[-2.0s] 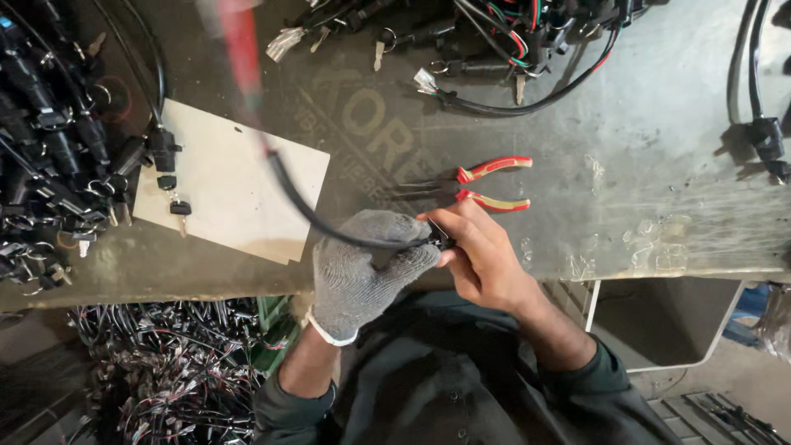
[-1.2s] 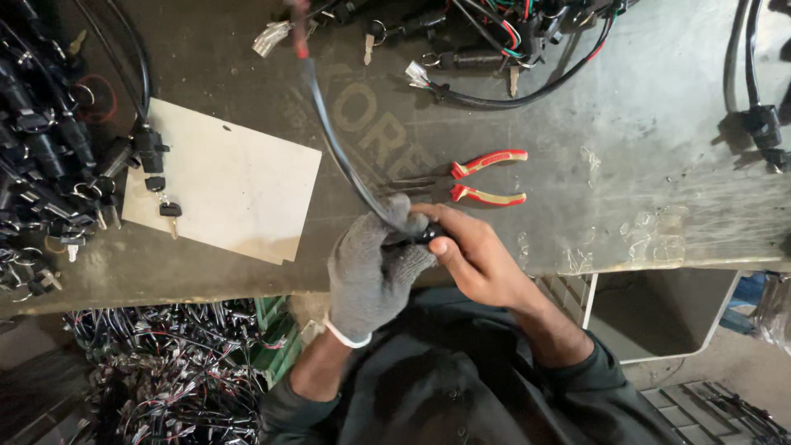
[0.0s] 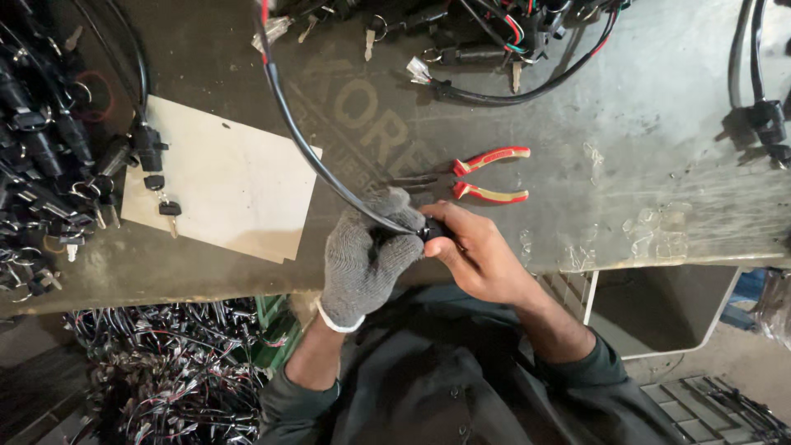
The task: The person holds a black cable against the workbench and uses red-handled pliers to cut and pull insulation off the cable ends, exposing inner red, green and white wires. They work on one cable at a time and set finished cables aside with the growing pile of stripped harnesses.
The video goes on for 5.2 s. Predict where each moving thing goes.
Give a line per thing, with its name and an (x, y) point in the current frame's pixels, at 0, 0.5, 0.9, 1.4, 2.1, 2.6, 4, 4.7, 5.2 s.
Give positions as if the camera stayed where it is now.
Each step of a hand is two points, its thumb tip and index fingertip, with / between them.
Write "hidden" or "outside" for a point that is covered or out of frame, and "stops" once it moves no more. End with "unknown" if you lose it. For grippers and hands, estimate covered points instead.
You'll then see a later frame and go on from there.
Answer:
red-handled pliers: (457, 179) (457, 179) (457, 179) (457, 179) (543, 183) (452, 244) hidden (433, 222) (431, 217)
black ignition switch cable: (341, 190) (343, 213) (346, 220) (376, 171) (461, 180) (474, 225) (449, 294) (22, 225) (23, 169)
black ignition switch cable: (556, 84) (556, 84) (556, 84) (556, 84) (556, 84) (556, 84) (556, 84) (556, 84) (696, 262)
left hand: (423, 242)/(404, 210) (415, 258)/(388, 216) (426, 284)/(427, 242) (418, 247)/(425, 222) (400, 272)/(416, 242) (386, 280)/(393, 219) (401, 337)/(404, 267) (118, 269)/(12, 243) (503, 314)/(489, 258)
right hand: (424, 244)/(418, 217) (431, 256)/(427, 237) (435, 265)/(428, 258) (433, 242)/(424, 208) (517, 203)/(492, 186) (405, 239)/(449, 229) (400, 272)/(419, 252) (447, 183)/(463, 129) (771, 322)/(666, 271)

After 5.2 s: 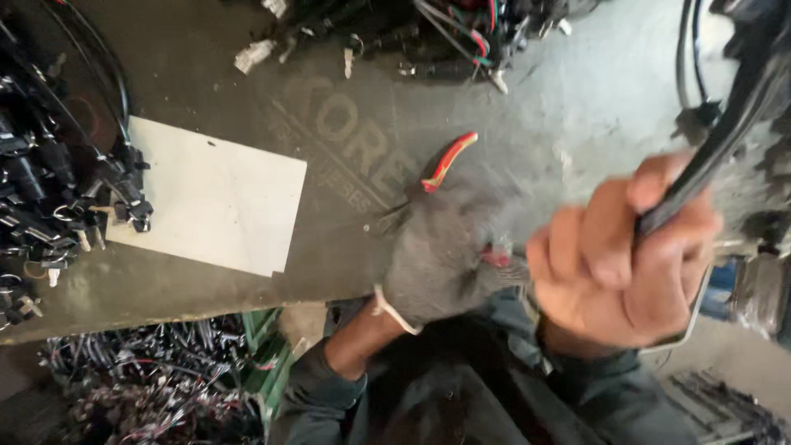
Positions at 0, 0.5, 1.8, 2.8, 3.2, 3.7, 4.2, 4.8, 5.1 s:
red-handled pliers: (435, 188) (435, 188) (435, 188) (435, 188) (435, 188) (435, 188) (441, 185) (445, 238) (444, 240)
black ignition switch cable: (667, 204) (402, 391) (373, 159) (340, 234) (350, 234) (381, 258) (340, 164) (479, 198) (457, 204)
left hand: (511, 264)/(496, 212) (374, 254)/(390, 238) (362, 212)/(387, 193) (417, 251)/(404, 226) (436, 270)/(441, 224) (429, 270)/(437, 264) (369, 231)/(383, 208) (409, 278)/(405, 233) (407, 300)/(397, 220)
right hand: (725, 203)/(646, 177) (427, 389)/(393, 368) (439, 212)/(393, 209) (427, 243)/(418, 214) (429, 248)/(417, 246) (436, 282)/(407, 263) (436, 235)/(439, 162) (437, 237)/(432, 210) (403, 240)/(438, 220)

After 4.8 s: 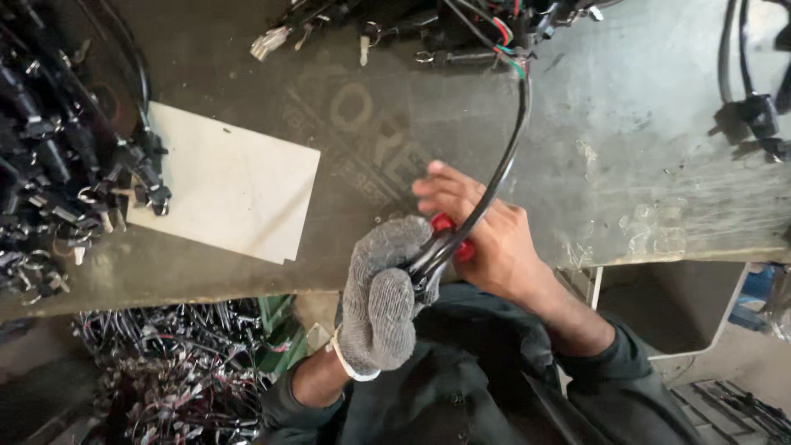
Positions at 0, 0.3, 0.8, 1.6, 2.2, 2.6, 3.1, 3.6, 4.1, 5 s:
red-handled pliers: (450, 240) (449, 242) (448, 240) (441, 243) (455, 189) (497, 163) stops
black ignition switch cable: (484, 203) (461, 208) (429, 183) (477, 236) (192, 184) (174, 105) stops
black ignition switch cable: hidden hidden hidden hidden hidden (457, 37) (391, 153) (362, 141) (360, 201) (394, 293)
left hand: (410, 279)/(410, 233) (408, 301)/(403, 220) (428, 271)/(390, 224) (433, 308)/(435, 238) (236, 221)/(175, 187) (398, 203)/(373, 156) (391, 229)/(410, 201) (341, 182)/(356, 187) (337, 249)/(350, 242) (327, 250)/(359, 226)
right hand: (443, 238)/(438, 212) (409, 239)/(444, 222) (421, 234)/(456, 225) (407, 257)/(434, 235) (447, 173)/(462, 105) (470, 61)/(495, 72) (428, 182)/(424, 165) (398, 146)/(406, 113) (529, 44)/(517, 51) (402, 303)/(416, 290)

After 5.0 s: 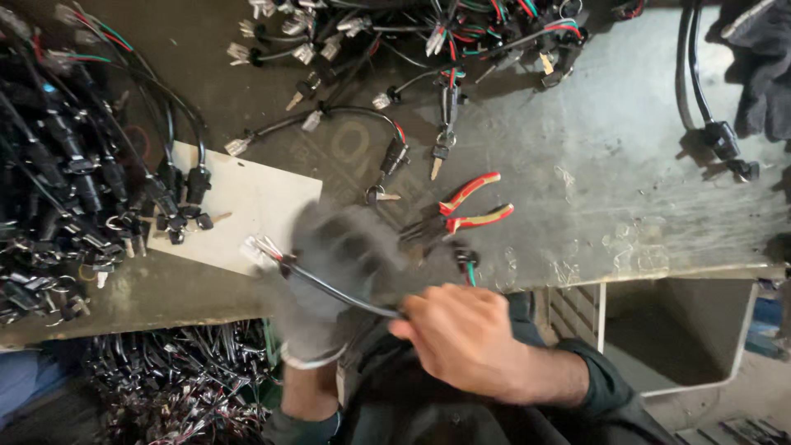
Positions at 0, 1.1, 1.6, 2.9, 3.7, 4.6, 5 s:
red-handled pliers: (449, 218) (449, 218) (449, 218) (449, 218) (498, 200) (434, 258) (445, 266)
black ignition switch cable: (389, 313) (381, 198) (327, 275) (344, 273) (399, 185) (428, 197) (451, 195)
left hand: (327, 268)/(355, 248) (382, 249)/(404, 236) (423, 271)/(408, 257) (420, 296)/(421, 283) (390, 268)/(408, 247) (423, 298)/(389, 241) (410, 281)/(389, 251)
right hand: (397, 322)/(410, 310) (443, 219)/(434, 175) (432, 259)/(431, 229) (434, 299)/(418, 297) (468, 222)/(476, 208) (430, 266)/(435, 239) (444, 270)/(455, 252)

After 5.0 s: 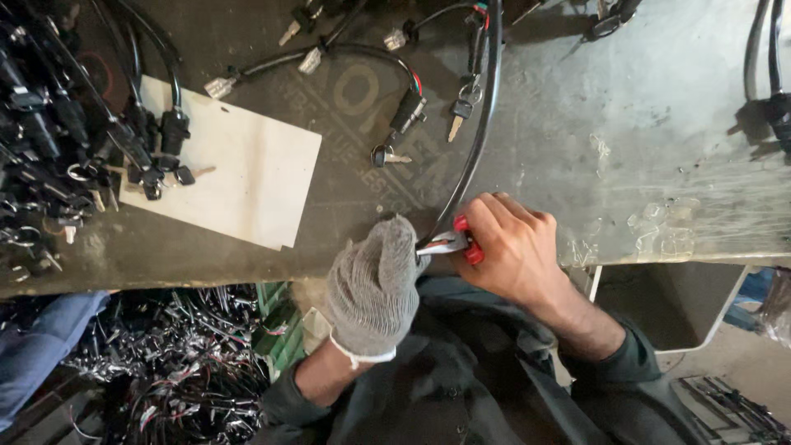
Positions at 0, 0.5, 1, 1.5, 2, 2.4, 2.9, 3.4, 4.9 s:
red-handled pliers: (460, 241) (458, 242) (447, 206) (465, 167) stops
black ignition switch cable: (475, 161) (482, 162) (426, 173) (129, 63) (129, 63) (129, 63) (129, 63) (129, 63) hidden
black ignition switch cable: hidden hidden hidden outside (488, 173) (420, 313) (435, 252) (412, 244) (330, 222)
left hand: (417, 253)/(399, 222) (436, 286)/(418, 217) (397, 243)/(367, 191) (352, 208)/(297, 163) (437, 242)/(449, 228) (376, 248)/(375, 236) (425, 287)/(447, 266) (437, 240)/(442, 231) (432, 250)/(422, 217)
right hand: (454, 242)/(469, 224) (430, 232)/(450, 216) (441, 217)/(455, 181) (579, 8)/outside (509, 185)/(494, 148) (413, 312)/(412, 299) (471, 290)/(449, 260) (777, 155)/(661, 137) (441, 241)/(433, 207)

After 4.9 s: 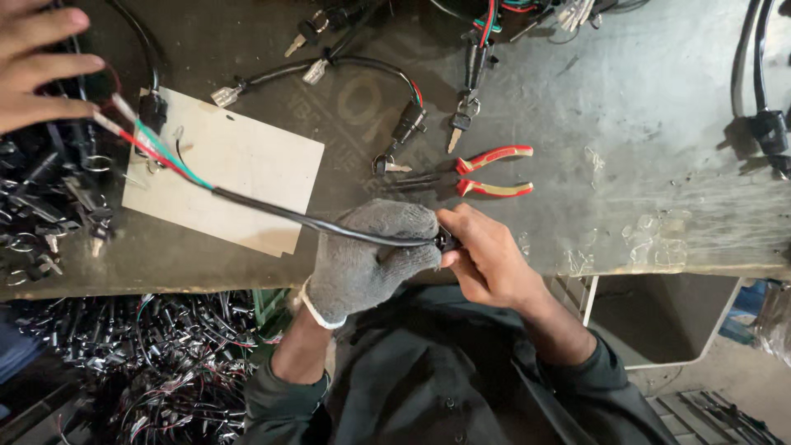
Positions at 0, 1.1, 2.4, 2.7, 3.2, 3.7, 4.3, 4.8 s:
red-handled pliers: (461, 177) (461, 177) (448, 226) (444, 233) (453, 234) (443, 238) (465, 174) (467, 174)
black ignition switch cable: (331, 229) (384, 141) (492, 172) (470, 155) (474, 142) (509, 223) (148, 140) (20, 57)
black ignition switch cable: (388, 68) (388, 68) (388, 68) (388, 68) (388, 68) (388, 68) (388, 68) (296, 193)
left hand: (432, 258)/(422, 225) (418, 234)/(430, 224) (404, 275)/(417, 205) (434, 271)/(402, 204) (417, 244)/(401, 205) (432, 302)/(445, 232) (215, 196)/(144, 163) (352, 236)/(357, 204)
right hand: (441, 249)/(434, 216) (431, 245)/(422, 223) (424, 227)/(445, 208) (426, 234)/(433, 210) (451, 244)/(461, 223) (412, 255)/(431, 231) (418, 169)/(452, 121) (391, 275)/(393, 217)

